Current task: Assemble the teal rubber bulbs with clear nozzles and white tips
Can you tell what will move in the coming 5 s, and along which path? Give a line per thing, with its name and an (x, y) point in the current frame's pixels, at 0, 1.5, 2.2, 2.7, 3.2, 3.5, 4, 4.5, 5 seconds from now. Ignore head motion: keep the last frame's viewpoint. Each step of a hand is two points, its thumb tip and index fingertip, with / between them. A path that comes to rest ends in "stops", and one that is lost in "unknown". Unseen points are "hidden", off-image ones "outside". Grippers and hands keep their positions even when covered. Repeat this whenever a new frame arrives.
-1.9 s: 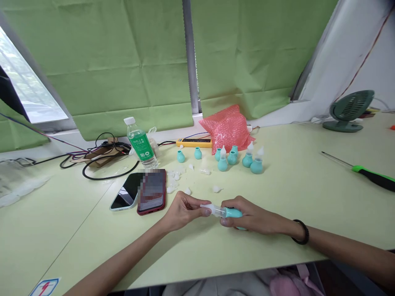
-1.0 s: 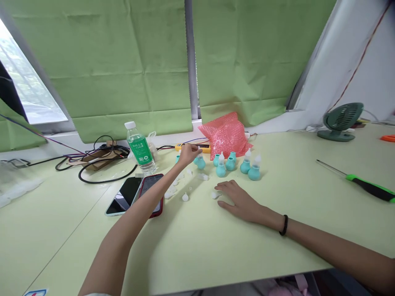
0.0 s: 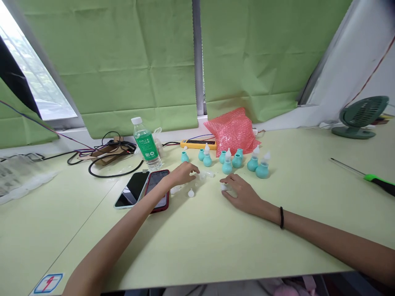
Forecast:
clear plastic nozzle: hidden (211, 182) (222, 208) (221, 211) (221, 209) (222, 209) (221, 207) (217, 213) (216, 218)
left hand: (193, 177)/(199, 173) (211, 187)/(216, 181) (211, 208)/(211, 200) (216, 214)/(214, 198) (209, 217)/(222, 201) (209, 219)/(218, 198) (210, 205)/(204, 189) (223, 225)/(223, 214) (223, 225)/(225, 223)
right hand: (226, 191)/(221, 184) (225, 195)/(223, 177) (221, 213)/(217, 208) (218, 217)/(214, 213) (218, 215)/(216, 213) (219, 216)/(218, 214) (221, 214)/(216, 207) (222, 218)/(212, 210) (224, 222)/(213, 217)

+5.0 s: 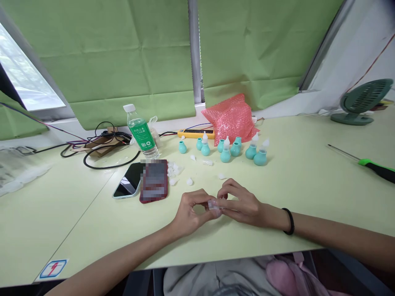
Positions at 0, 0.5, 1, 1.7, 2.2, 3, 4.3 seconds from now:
teal rubber bulb: (183, 148) (183, 148) (183, 148) (181, 149) (223, 192) (225, 194) (226, 205)
clear plastic nozzle: (214, 205) (215, 205) (205, 193) (198, 187) (206, 187) (210, 194) (216, 209)
left hand: (221, 211)/(223, 209) (219, 213)/(221, 205) (209, 198)/(206, 194) (203, 193)/(197, 186) (207, 192)/(211, 180) (210, 196)/(213, 201) (189, 184)/(193, 172)
right hand: (222, 208)/(212, 204) (222, 209)/(212, 202) (206, 174)/(196, 154) (181, 154)/(178, 146) (223, 197)/(216, 191) (223, 194)/(219, 194) (219, 224)/(214, 211)

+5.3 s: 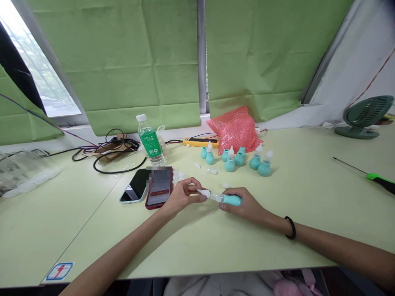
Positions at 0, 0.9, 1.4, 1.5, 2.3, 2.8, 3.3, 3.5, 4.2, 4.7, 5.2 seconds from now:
teal rubber bulb: (233, 200) (233, 207) (234, 207) (232, 207) (189, 161) stops
clear plastic nozzle: (217, 198) (219, 204) (220, 204) (219, 200) (188, 153) stops
white cone tip: (206, 193) (210, 202) (209, 199) (209, 194) (187, 148) stops
left hand: (208, 199)/(206, 188) (214, 209)/(214, 201) (214, 207)/(215, 199) (212, 197)/(213, 190) (186, 152)/(182, 146) (189, 179)/(191, 175) (202, 181)/(209, 171) (203, 183)/(210, 179) (206, 185)/(209, 186) (217, 191)/(219, 189) (210, 189)/(218, 187)
right hand: (221, 206)/(222, 206) (225, 210)/(222, 209) (221, 214)/(219, 207) (221, 215)/(218, 197) (227, 195)/(224, 189) (231, 190)/(226, 188) (229, 189)/(224, 182) (229, 189)/(226, 185) (229, 187)/(224, 183) (223, 195)/(219, 192) (223, 195)/(221, 198)

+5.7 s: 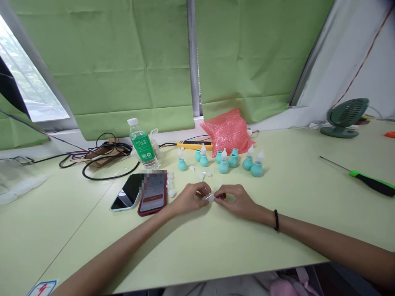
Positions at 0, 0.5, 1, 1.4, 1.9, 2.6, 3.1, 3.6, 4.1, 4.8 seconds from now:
teal rubber bulb: (233, 161) (233, 161) (233, 161) (233, 161) (233, 161) (233, 161) (233, 161) (233, 161) (233, 160) (221, 196)
clear plastic nozzle: (209, 198) (213, 199) (213, 201) (210, 202) (211, 202) (213, 201) (213, 201) (216, 203) (206, 191) (202, 187)
left hand: (206, 201)/(211, 196) (211, 199)/(216, 196) (209, 196)/(212, 202) (210, 208)/(212, 202) (214, 205)/(216, 205) (216, 204)/(216, 207) (216, 205)/(216, 208) (216, 205)/(218, 201) (208, 192)/(212, 183) (205, 190)/(204, 184)
right hand: (218, 199)/(216, 200) (218, 197)/(216, 198) (216, 200)/(213, 201) (217, 200)/(215, 202) (216, 200)/(214, 203) (215, 198)/(216, 201) (214, 201)/(217, 202) (219, 181)/(220, 184) (234, 161)/(234, 158) (222, 199)/(222, 191)

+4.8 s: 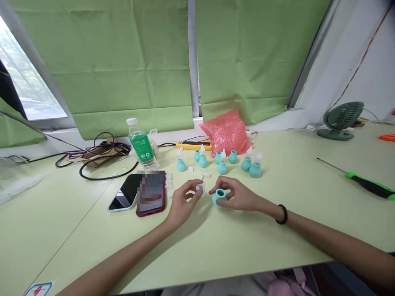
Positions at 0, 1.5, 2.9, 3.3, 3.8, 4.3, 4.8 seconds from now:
teal rubber bulb: (219, 197) (225, 205) (236, 199) (234, 198) (234, 204) (234, 208) (235, 209)
clear plastic nozzle: (200, 188) (210, 204) (223, 193) (219, 196) (217, 202) (218, 203) (219, 205)
white cone tip: (201, 177) (201, 177) hidden (210, 190) (209, 201) stops
left hand: (203, 191)/(203, 185) (213, 208)/(211, 200) (200, 180)/(203, 183) (209, 189)/(208, 186) (210, 203)/(213, 199) (211, 202)/(213, 199) (213, 207)/(214, 202)
right hand: (221, 200)/(220, 193) (224, 209)/(223, 210) (226, 197)/(226, 201) (223, 201)/(225, 205) (224, 209)/(226, 211) (226, 210)/(225, 210) (225, 215)/(224, 213)

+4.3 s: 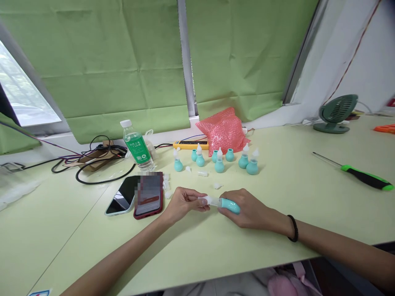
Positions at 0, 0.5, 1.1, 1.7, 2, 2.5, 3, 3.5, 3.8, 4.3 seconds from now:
teal rubber bulb: (231, 206) (232, 208) (168, 145) (166, 164) stops
clear plastic nozzle: (215, 202) (215, 205) (156, 139) (160, 148) (162, 152) (163, 157) stops
white cone tip: (206, 200) (206, 202) (148, 132) (156, 144) (158, 148) (162, 153) stops
clear plastic nozzle: (202, 173) (202, 173) (202, 173) (202, 173) (202, 173) (206, 173) (202, 179) (202, 179) (202, 179) (203, 188)
left hand: (207, 201)/(210, 198) (209, 207)/(211, 201) (156, 136)/(149, 124) (166, 154)/(165, 145) (184, 156)/(188, 153) (204, 169)/(206, 171) (208, 173)/(210, 172) (203, 173)/(208, 173) (188, 189)/(191, 187) (195, 198)/(194, 193)
right hand: (222, 209)/(223, 209) (221, 214)/(221, 212) (223, 197)/(219, 181) (224, 197)/(217, 189) (224, 193)/(218, 190) (223, 190)/(218, 186) (226, 188)/(223, 185) (224, 189)/(221, 185) (211, 187)/(204, 179) (204, 189)/(200, 184)

